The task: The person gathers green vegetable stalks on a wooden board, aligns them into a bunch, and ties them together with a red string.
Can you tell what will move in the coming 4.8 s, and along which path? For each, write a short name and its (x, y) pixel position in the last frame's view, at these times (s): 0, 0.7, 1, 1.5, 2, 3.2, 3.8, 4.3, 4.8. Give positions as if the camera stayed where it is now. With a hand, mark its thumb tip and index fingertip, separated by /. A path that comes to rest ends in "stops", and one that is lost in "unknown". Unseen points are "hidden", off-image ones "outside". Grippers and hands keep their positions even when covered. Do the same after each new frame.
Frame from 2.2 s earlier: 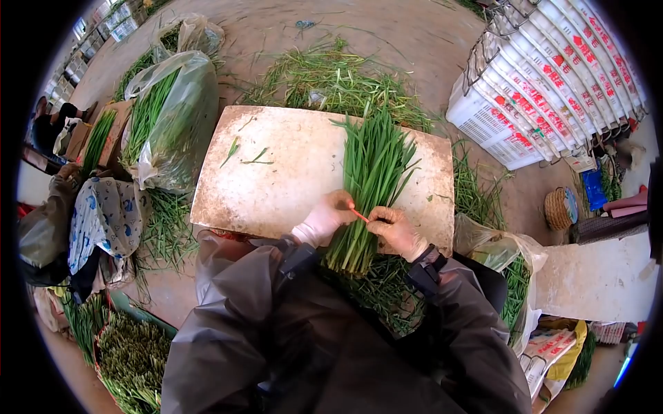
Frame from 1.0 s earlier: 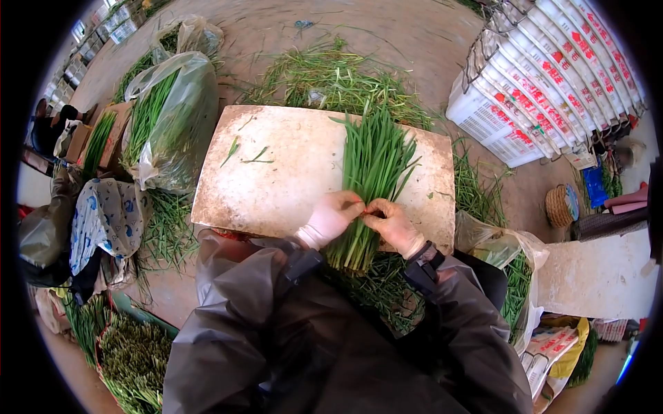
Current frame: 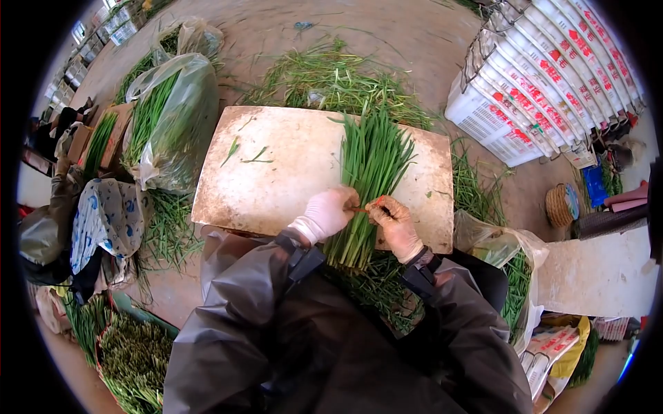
bunch of green stalks: (366, 186) (366, 188) (367, 186) (367, 185) (366, 187) (367, 197) (376, 182) (409, 164) (406, 170)
red string: (365, 208) (380, 212) (382, 209) (377, 213) (379, 215) (369, 208) (384, 223) (374, 243) (369, 237)
left hand: (351, 213)/(354, 203) (348, 208)/(349, 204) (375, 219)/(370, 205) (364, 213)/(365, 205) (369, 215)/(366, 210) (354, 197)/(351, 204) (383, 211)/(378, 193) (385, 224)/(381, 190) (388, 220)/(384, 201)
right hand: (371, 209)/(370, 207) (399, 204)/(395, 205) (392, 205)/(387, 206) (392, 208)/(389, 210) (392, 208)/(388, 210) (378, 212)/(370, 215) (367, 237)/(367, 211) (378, 221)/(381, 196) (379, 226)/(380, 215)

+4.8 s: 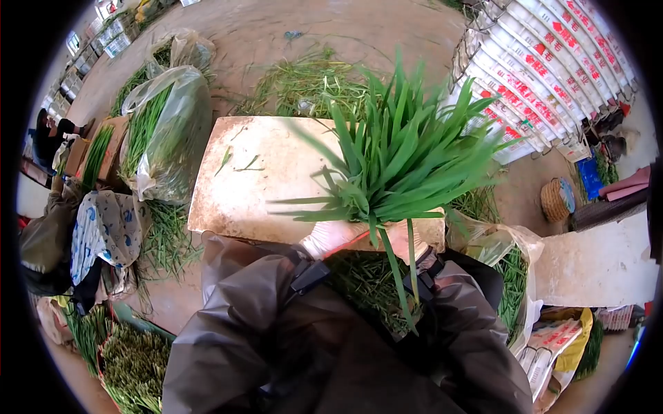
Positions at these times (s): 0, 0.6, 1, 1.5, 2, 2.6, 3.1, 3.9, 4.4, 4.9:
bunch of green stalks: (392, 171) (392, 172) (372, 160) (341, 182) (331, 191) (325, 191) (325, 191) (340, 191) (335, 190) (335, 190)
red string: (357, 238) (357, 239) (357, 236) (370, 212) (359, 207) (353, 210) (360, 191) (369, 205) (371, 193) (366, 193)
left hand: (375, 221)/(370, 203) (368, 217)/(370, 199) (371, 219)/(368, 200) (362, 212)/(362, 203) (350, 209)/(355, 208) (344, 211)/(351, 209) (349, 209)/(353, 207) (367, 225)/(367, 228) (358, 239)/(355, 217) (362, 243)/(353, 221)
right hand: (367, 227)/(368, 216) (368, 225)/(372, 213) (364, 226)/(371, 196) (364, 222)/(374, 184) (362, 218)/(366, 187) (359, 215)/(356, 204) (363, 206)/(361, 204) (379, 192)/(373, 193) (367, 202)/(363, 204) (362, 209)/(360, 212)

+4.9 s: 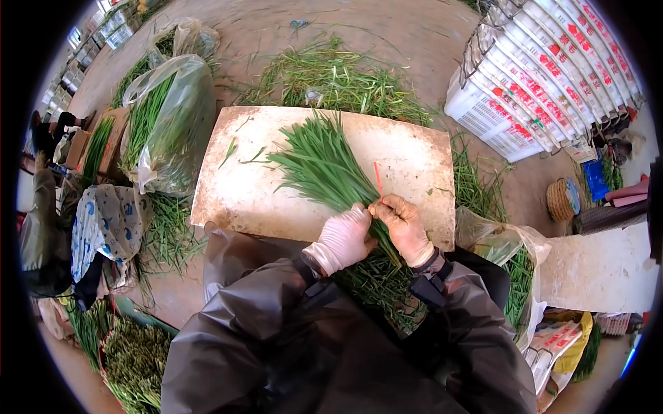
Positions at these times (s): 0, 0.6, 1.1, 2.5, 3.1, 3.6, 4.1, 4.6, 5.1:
bunch of green stalks: (347, 186) (342, 182) (339, 182) (340, 184) (344, 186) (351, 204) (359, 214) (371, 231) (363, 232)
red string: (380, 190) (376, 194) (374, 194) (364, 198) (356, 219) (345, 213) hidden hidden hidden
left hand: (374, 242)/(365, 219) (365, 226)/(365, 205) (368, 228)/(371, 200) (371, 235)/(377, 199) (368, 220)/(379, 202) (350, 197)/(355, 185) (364, 220)/(370, 191) (382, 239)/(390, 209) (386, 245)/(401, 220)
right hand: (376, 208)/(373, 210) (373, 209)/(370, 213) (372, 210)/(368, 213) (368, 212)/(364, 219) (360, 232)/(367, 234) (357, 225)/(356, 228) (365, 220)/(360, 222) (380, 247)/(373, 241) (384, 255)/(374, 256)

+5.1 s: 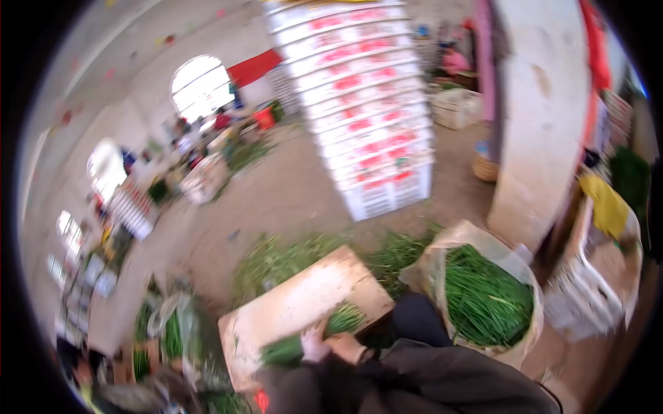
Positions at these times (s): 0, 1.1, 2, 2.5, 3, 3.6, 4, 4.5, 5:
right hand: (324, 340)/(324, 344) (335, 351)/(341, 356) (351, 305)/(346, 304) (348, 309)/(347, 306) (377, 294)/(375, 292) (360, 319)/(365, 315) (376, 325)/(380, 317) (375, 307)/(381, 306) (341, 308)/(345, 303)

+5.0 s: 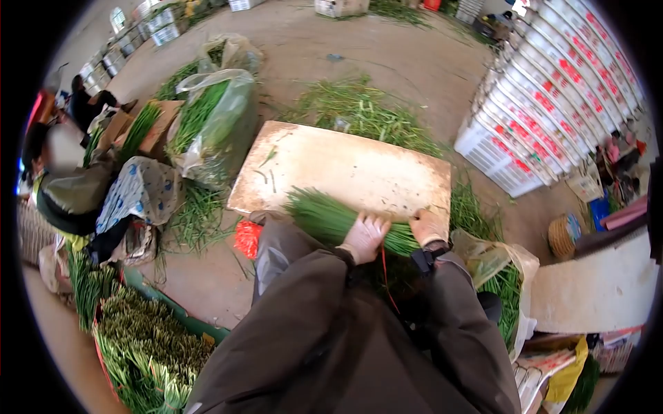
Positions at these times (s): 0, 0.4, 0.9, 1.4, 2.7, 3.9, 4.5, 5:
bunch of green stalks: (352, 225) (353, 225) (366, 224) (363, 222) (358, 219) (234, 218) (222, 246) (247, 252)
red string: (383, 254) (385, 248) (380, 258) (388, 243) (386, 244) (176, 220) (171, 259) (194, 260)
left hand: (379, 243)/(388, 219) (373, 235)/(380, 215) (382, 242)/(396, 230) (383, 239)/(385, 222) (385, 238)/(383, 223) (180, 211)/(204, 195) (179, 246)/(193, 228) (208, 255)/(225, 235)
right hand: (412, 219)/(417, 218) (449, 251)/(453, 245) (449, 254)/(454, 246) (412, 216)/(408, 205) (442, 186)/(438, 168) (477, 266)/(480, 256) (406, 283)/(405, 270) (298, 300)/(306, 294)

